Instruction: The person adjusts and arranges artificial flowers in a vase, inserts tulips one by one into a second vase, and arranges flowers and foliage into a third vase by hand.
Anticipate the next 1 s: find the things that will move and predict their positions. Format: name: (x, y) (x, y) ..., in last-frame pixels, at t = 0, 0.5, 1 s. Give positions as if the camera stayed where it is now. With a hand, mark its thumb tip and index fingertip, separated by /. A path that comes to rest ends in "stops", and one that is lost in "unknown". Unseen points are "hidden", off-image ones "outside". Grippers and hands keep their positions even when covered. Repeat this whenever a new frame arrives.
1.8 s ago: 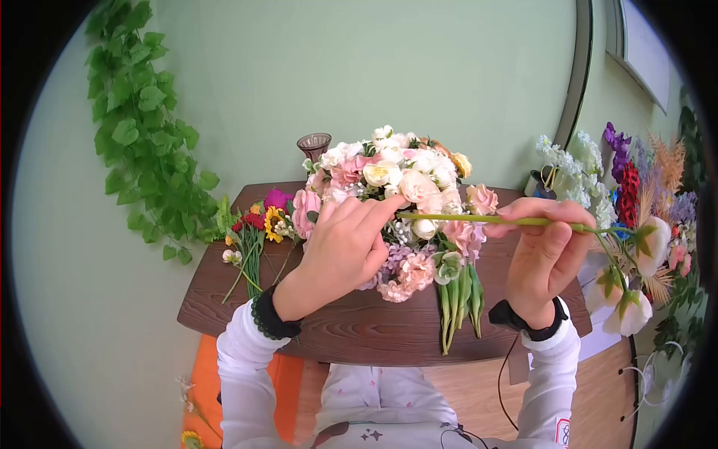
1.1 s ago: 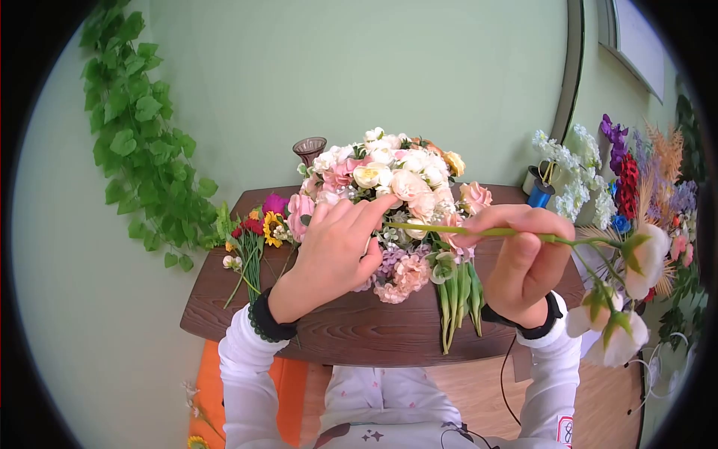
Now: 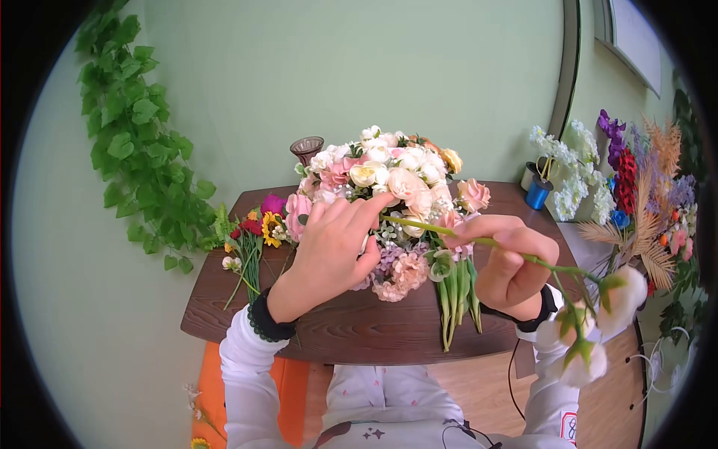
white flower stem with three blooms: (561, 281) (529, 308) (514, 286)
right hand: (508, 256)/(498, 232) (442, 257)/(450, 247) (454, 229)/(438, 222)

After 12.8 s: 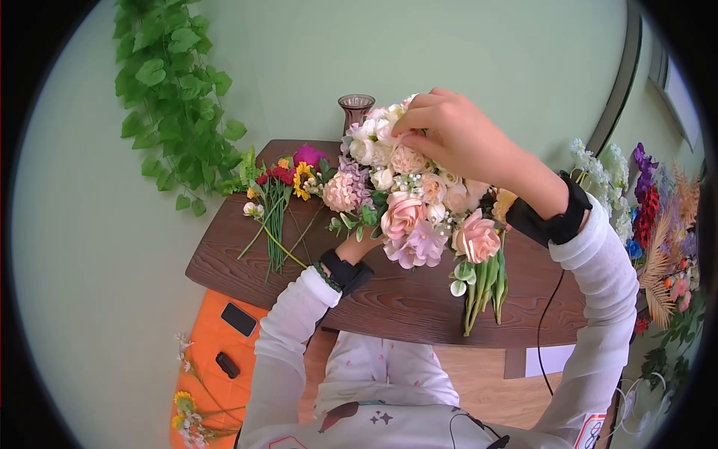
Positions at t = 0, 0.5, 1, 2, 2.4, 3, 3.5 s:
right hand: (410, 137)/(400, 130) (436, 138)/(433, 123) (434, 136)/(435, 136) (440, 125)/(437, 128) (513, 98)/(498, 87) (439, 141)/(412, 129) (416, 198)/(389, 155)

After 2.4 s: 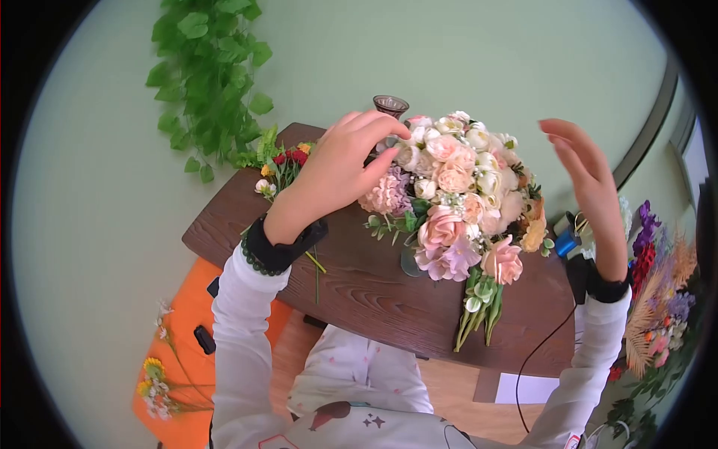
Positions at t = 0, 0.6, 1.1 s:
left hand: (390, 152)/(402, 137) (406, 160)/(416, 139) (404, 155)/(411, 149)
right hand: (557, 140)/(544, 127) (489, 163)/(466, 146) (452, 211)/(436, 164)

